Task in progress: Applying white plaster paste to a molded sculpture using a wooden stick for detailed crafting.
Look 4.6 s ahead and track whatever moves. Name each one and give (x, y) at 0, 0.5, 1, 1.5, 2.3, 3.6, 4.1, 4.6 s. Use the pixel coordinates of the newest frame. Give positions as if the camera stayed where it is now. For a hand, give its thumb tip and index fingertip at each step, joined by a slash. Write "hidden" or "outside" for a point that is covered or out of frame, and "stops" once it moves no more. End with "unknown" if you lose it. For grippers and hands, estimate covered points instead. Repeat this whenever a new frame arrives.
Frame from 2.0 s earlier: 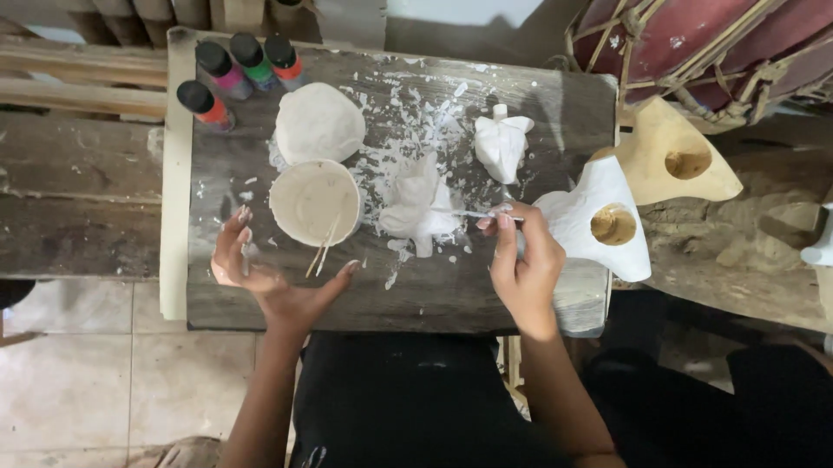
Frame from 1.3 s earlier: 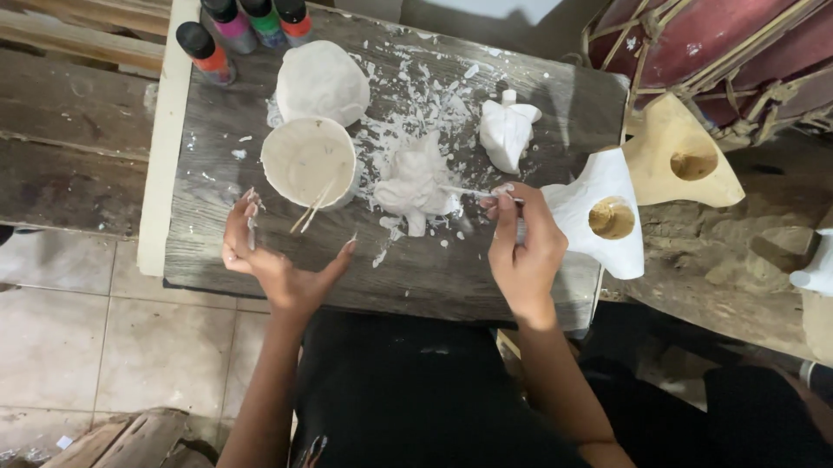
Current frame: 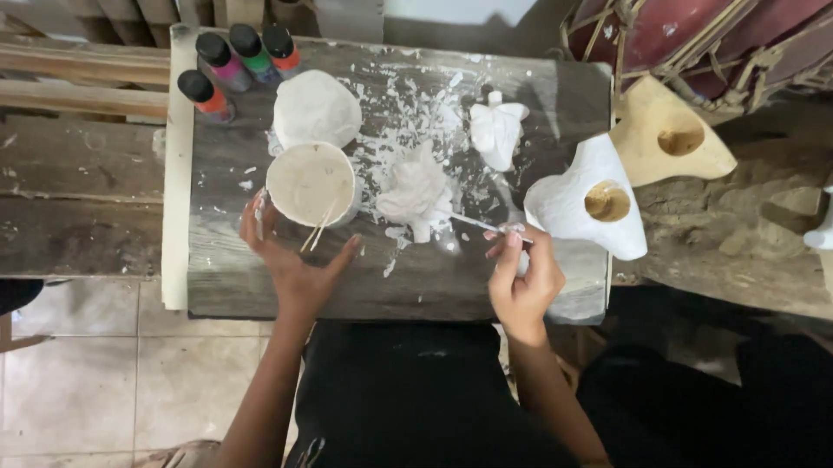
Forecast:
white plaster cup: (311, 185) (311, 185) (311, 185) (314, 185) (341, 209) (406, 150) (405, 150) (386, 174)
thin plaster-coated blue brush: (482, 225) (482, 232) (462, 240) (451, 244) (428, 221) (429, 208) (523, 161) (549, 165)
left hand: (360, 238)/(256, 201) (350, 234)/(253, 186) (348, 230)/(254, 180) (352, 242)/(258, 181) (365, 233)/(307, 183) (405, 166)/(329, 150) (423, 178)/(313, 126) (404, 208)/(300, 157)
right hand: (518, 232)/(500, 232) (519, 239)/(505, 240) (496, 242)/(481, 245) (489, 246)/(471, 249) (461, 227)/(448, 226) (457, 187)/(442, 177) (579, 157)/(561, 167) (656, 167)/(630, 176)

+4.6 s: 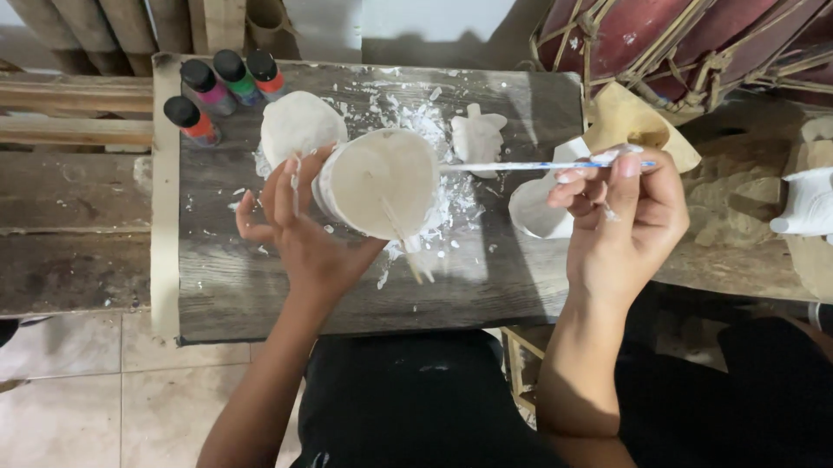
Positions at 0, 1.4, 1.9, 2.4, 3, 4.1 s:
white plaster cup: (379, 183) (306, 223) (302, 231) stops
thin plaster-coated blue brush: (534, 165) (467, 241) (469, 251) (473, 262) (463, 266) (456, 249)
left hand: (397, 216)/(296, 171) (351, 248)/(262, 226) (347, 256)/(239, 245) (347, 261)/(252, 250) (345, 266)/(257, 242) (345, 268)/(264, 230)
right hand: (632, 159)/(609, 171) (510, 244)/(494, 246) (512, 256)/(498, 255) (517, 268)/(503, 267) (497, 269)/(483, 269) (487, 255)/(470, 255)

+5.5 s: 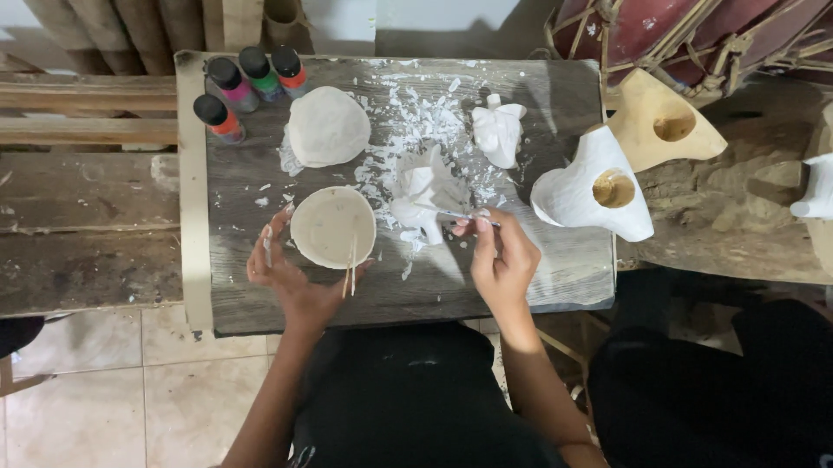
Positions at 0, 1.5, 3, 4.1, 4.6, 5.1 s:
thin plaster-coated blue brush: (462, 217) (443, 218) (469, 216) (472, 217) (484, 208) (490, 213)
left hand: (367, 257)/(280, 221) (366, 248)/(275, 225) (373, 261)/(305, 214) (370, 262)/(304, 218) stops
right hand: (487, 217)/(474, 218) (477, 213)/(462, 220) (511, 217)/(495, 222) (509, 216)/(492, 221) (523, 215)/(505, 219) (524, 214)/(508, 219)

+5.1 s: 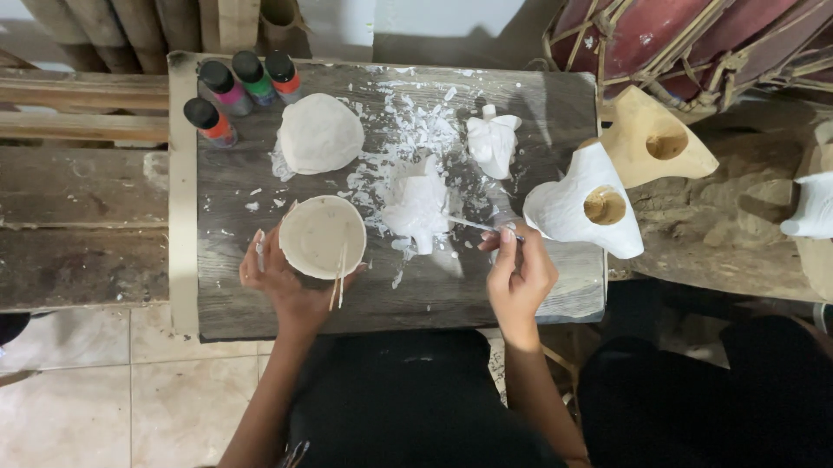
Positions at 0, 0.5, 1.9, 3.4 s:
thin plaster-coated blue brush: (479, 226) (488, 222) (519, 238) (540, 232)
wet plaster-coated sculpture: (418, 204) (418, 204) (418, 204) (418, 186)
left hand: (363, 273)/(292, 228) (362, 276)/(283, 242) (432, 256)/(416, 255) (436, 213)/(421, 233)
right hand: (513, 229)/(497, 233) (521, 227)/(506, 228) (559, 240)/(543, 242) (587, 247)/(572, 239)

